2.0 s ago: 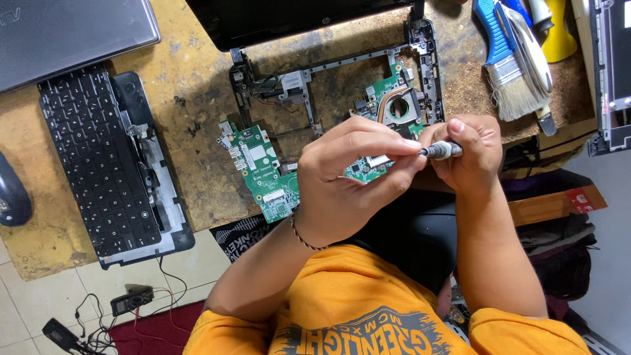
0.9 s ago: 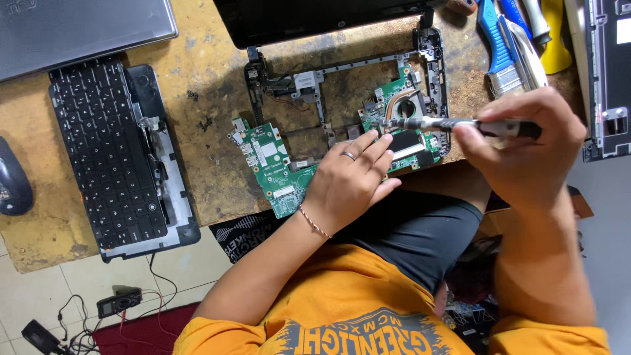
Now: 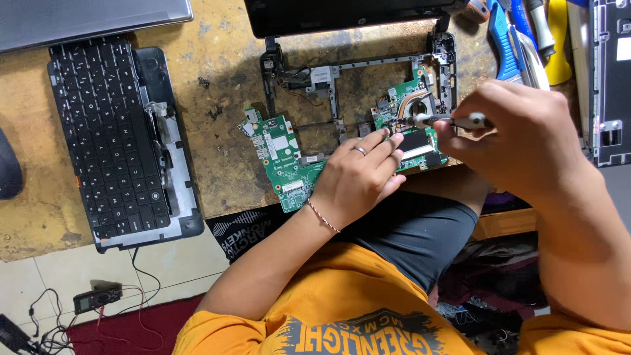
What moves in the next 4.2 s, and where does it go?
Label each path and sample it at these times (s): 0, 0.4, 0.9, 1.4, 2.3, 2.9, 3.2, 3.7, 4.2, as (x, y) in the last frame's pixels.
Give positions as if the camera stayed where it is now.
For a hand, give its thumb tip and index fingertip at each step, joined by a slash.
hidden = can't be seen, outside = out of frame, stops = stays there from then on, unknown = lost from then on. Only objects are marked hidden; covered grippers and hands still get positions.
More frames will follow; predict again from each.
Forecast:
silver and black precision screwdriver: (444, 120) (402, 119) (413, 113) (404, 116) (400, 119) (402, 118) (399, 121) hidden hidden
right hand: (437, 124)/(464, 123) (417, 108)/(439, 114) (419, 117)/(449, 103) (416, 124)/(442, 99) (412, 118)/(435, 107) (399, 133)/(425, 92) (412, 119)/(435, 105) (398, 117)/(442, 95) (403, 119)/(448, 109)

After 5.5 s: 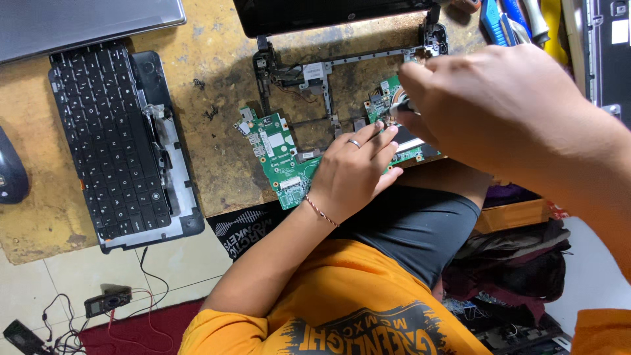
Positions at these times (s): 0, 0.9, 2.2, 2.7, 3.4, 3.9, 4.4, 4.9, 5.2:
silver and black precision screwdriver: (402, 103) hidden (454, 122) (444, 130) (450, 132) (445, 132) (442, 128) (450, 134) (456, 141)
left hand: (395, 170)/(392, 147) (396, 169)/(392, 147) (400, 138)/(402, 118) (425, 127)/(419, 110) (443, 129)/(428, 115) (447, 113)/(431, 102) (445, 102)/(429, 96) (455, 123)/(443, 105) (466, 155)/(462, 135)
right hand: (407, 115)/(435, 89) (412, 137)/(420, 104) (457, 131)/(468, 120) (463, 137)/(447, 135) (470, 126)/(433, 155) (452, 128)/(419, 169) (451, 129)/(418, 172) (460, 131)/(441, 168) (464, 132)/(429, 155)

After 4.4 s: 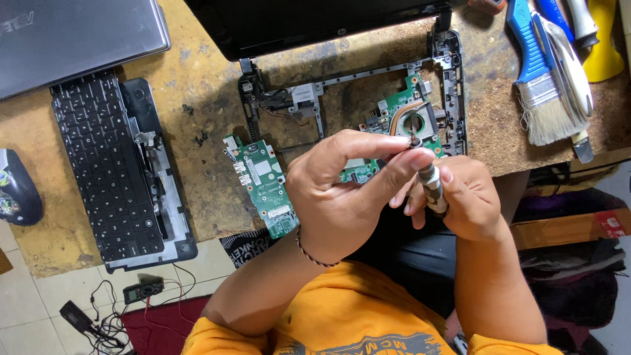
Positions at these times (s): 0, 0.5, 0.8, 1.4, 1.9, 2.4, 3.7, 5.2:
silver and black precision screwdriver: (428, 176) (434, 187) (438, 198) (443, 191) (489, 114) (551, 91) (499, 89) (400, 92)
left hand: (418, 158)/(402, 147) (428, 187)/(410, 168) (442, 227)/(426, 214) (424, 213)/(419, 203) (377, 212)/(371, 178) (366, 205)/(371, 171) (386, 209)/(382, 167) (229, 161)/(225, 164)
right hand: (443, 172)/(410, 212) (450, 180)/(437, 210) (453, 184)/(420, 197) (465, 184)/(434, 179) (510, 149)/(503, 135) (580, 142)/(589, 131) (517, 140)/(527, 138) (432, 133)/(439, 123)

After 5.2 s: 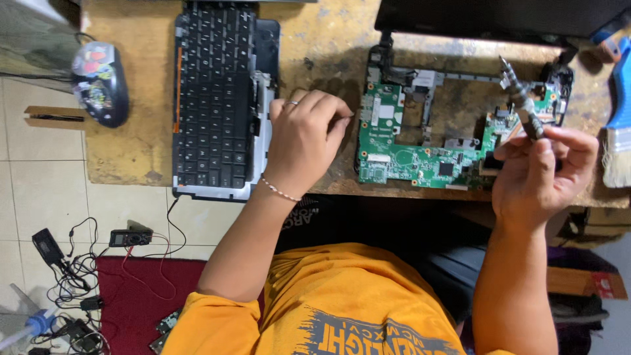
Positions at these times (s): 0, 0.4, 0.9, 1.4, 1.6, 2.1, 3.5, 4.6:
silver and black precision screwdriver: (523, 102) (522, 105) (535, 106) outside (586, 147) (577, 141) stops
small wireless card with white label: hidden (389, 142) (441, 147) (462, 136) (458, 135) (439, 128) (395, 192) (383, 187)
white toothbrush: outside outside outside outside outside outside (429, 173) (436, 177)
left hand: (344, 119)/(343, 119) (385, 140)/(391, 134) (427, 147)/(431, 136) (449, 135)/(453, 126) (446, 135)/(450, 118) (430, 132)/(428, 110) (383, 198)/(394, 193) (372, 190)/(380, 188)
right hand: (545, 144)/(550, 137) (543, 147)/(550, 138) (553, 150)/(564, 140) outside (583, 165)/(596, 162) outside (463, 196)/(439, 175) (470, 205)/(448, 182)

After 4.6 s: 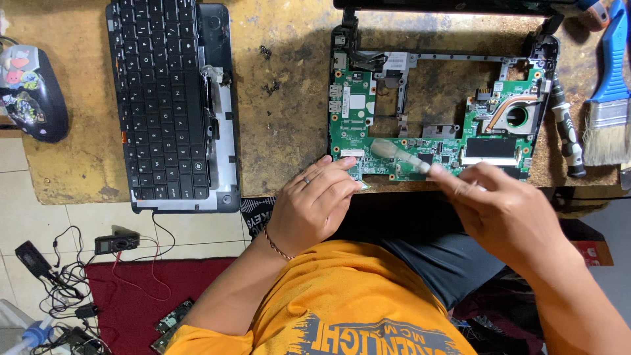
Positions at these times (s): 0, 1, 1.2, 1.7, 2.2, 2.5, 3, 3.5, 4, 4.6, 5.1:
small wireless card with white label: (361, 184) (360, 189) (360, 190) (360, 188) (361, 188) (360, 188) (361, 189) (366, 185) (361, 186) (369, 168) (362, 145)
white toothbrush: (419, 165) (415, 142) (411, 142) (397, 144) (394, 146) (414, 139) (404, 146) (595, 140) outside hidden hidden
left hand: (349, 188)/(357, 186) (348, 198)/(358, 191) (348, 197)/(356, 190) (349, 196)/(355, 189) (350, 195)/(355, 189) (350, 195)/(356, 188) (351, 195)/(356, 189) (358, 192)/(361, 188) (351, 190)/(358, 189) (355, 172)/(350, 147) (348, 151)/(348, 139)
right hand: (455, 193)/(431, 171) (460, 153)/(430, 136) (459, 152)/(426, 137) (446, 156)/(411, 139) (432, 160)/(405, 143) (459, 153)/(432, 138) (450, 158)/(424, 146) (596, 153)/(596, 125) outside (381, 174)/(380, 149) (379, 144)/(373, 131)

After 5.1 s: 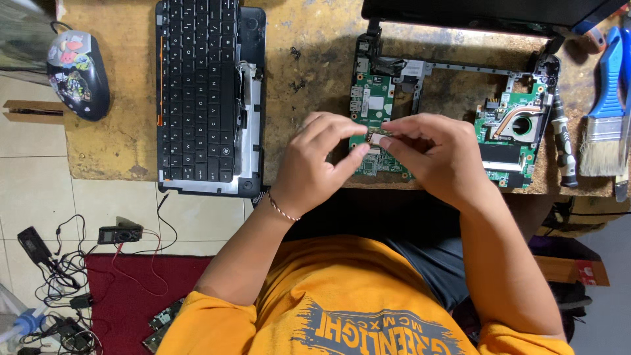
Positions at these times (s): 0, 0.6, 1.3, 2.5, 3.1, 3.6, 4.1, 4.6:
silver and black precision screwdriver: (563, 140) (563, 140) (563, 140) (563, 140) (572, 129) outside outside hidden
left hand: (364, 142)/(366, 131) (356, 154)/(363, 126) (358, 152)/(364, 130) (367, 153)/(376, 144) (355, 153)/(361, 151) (376, 171)/(377, 152) stops
right hand: (392, 140)/(387, 127) (382, 137)/(379, 129) (377, 152)/(376, 130) (564, 160)/(574, 142) (546, 151)/(559, 147) (576, 124)/(590, 111) (556, 104)/(559, 96) (553, 100)/(556, 91)

